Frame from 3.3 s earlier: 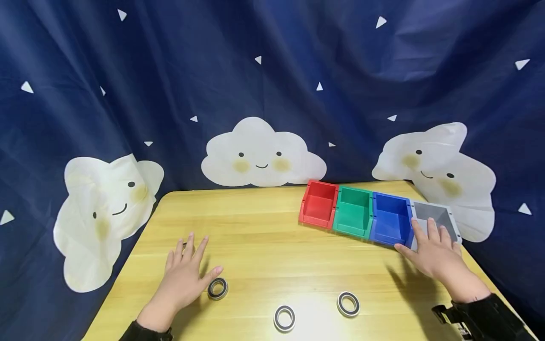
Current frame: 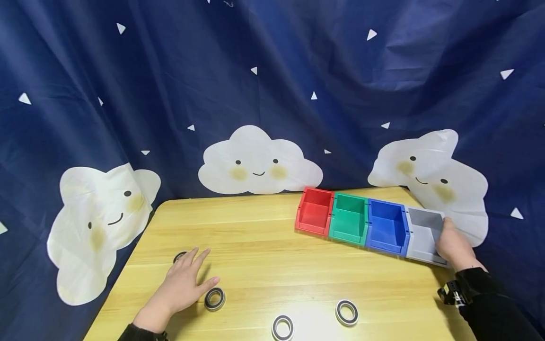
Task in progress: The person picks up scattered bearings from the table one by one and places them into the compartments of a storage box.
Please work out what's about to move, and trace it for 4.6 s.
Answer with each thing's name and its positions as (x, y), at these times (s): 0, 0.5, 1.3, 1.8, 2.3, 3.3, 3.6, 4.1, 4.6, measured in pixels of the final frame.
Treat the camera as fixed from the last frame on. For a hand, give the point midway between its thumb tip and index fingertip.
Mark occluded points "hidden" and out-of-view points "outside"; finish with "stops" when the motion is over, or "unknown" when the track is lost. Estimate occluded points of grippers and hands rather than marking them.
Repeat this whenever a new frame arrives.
four-color storage box: (364, 224) (362, 225) (351, 228) (340, 232) (328, 237) (309, 250) stops

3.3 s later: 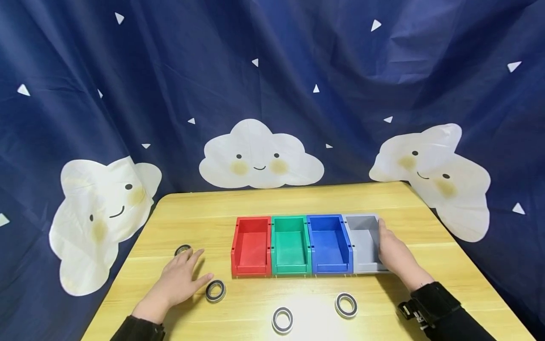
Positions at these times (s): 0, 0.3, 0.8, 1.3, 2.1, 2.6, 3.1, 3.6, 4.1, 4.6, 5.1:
black and silver bearing: (183, 252) (183, 252) (183, 252) (185, 251) (187, 252) (189, 257) (198, 255) (209, 249) (229, 236) (250, 232) (256, 238)
left hand: (207, 264) (204, 262) (194, 253) (189, 252) (191, 255) (194, 260) (202, 258) (215, 249) (236, 237) (256, 235) (261, 241)

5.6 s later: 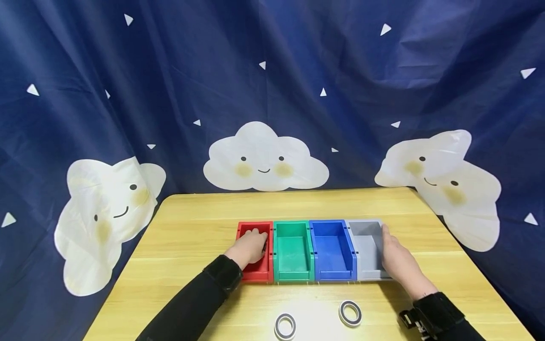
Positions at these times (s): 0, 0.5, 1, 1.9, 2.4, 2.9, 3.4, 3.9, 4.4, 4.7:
left hand: (265, 248) (265, 248) (264, 248) (265, 249) (254, 243) (228, 255) (223, 282) (225, 292) stops

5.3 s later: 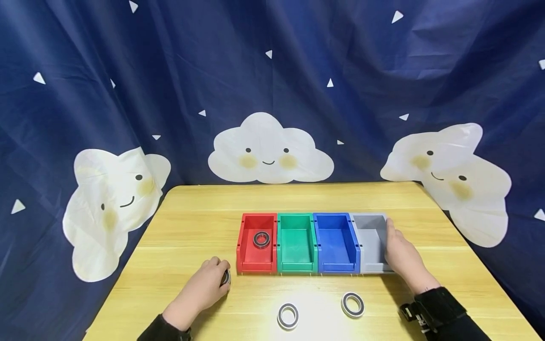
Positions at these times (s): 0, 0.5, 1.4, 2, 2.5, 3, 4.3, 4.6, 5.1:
black and silver bearing: (224, 278) (227, 254) (286, 229) (302, 241) (303, 242) (304, 243) hidden hidden hidden
left hand: (228, 279) (233, 256) (291, 231) (306, 241) stops

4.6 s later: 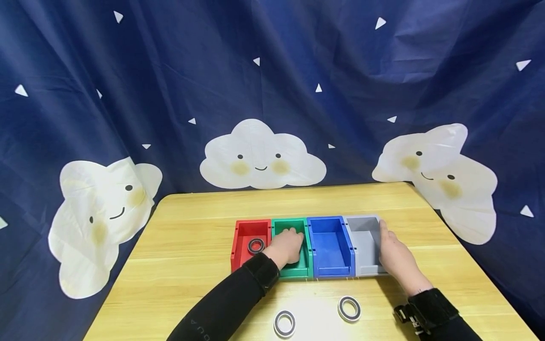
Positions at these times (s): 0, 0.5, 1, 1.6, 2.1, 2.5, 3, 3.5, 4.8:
left hand: (300, 245) (301, 245) (301, 243) (298, 241) (273, 235) (245, 234) (239, 235) stops
right hand: (385, 236) (385, 236) (385, 236) (385, 236) (385, 236) (385, 234) (385, 235) (385, 236) (349, 288)

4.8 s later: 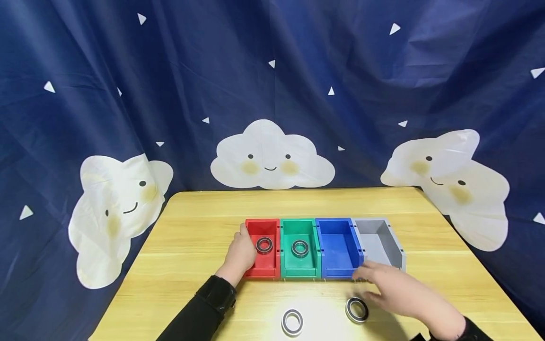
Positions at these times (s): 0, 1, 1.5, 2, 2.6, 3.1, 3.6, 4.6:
black and silver bearing: (357, 310) (356, 310) (356, 311) (361, 309) (370, 276) (365, 252) (350, 242) (335, 244)
right hand: (358, 289) (350, 318) (349, 319) (358, 317) (364, 284) (360, 260) (345, 247) (331, 250)

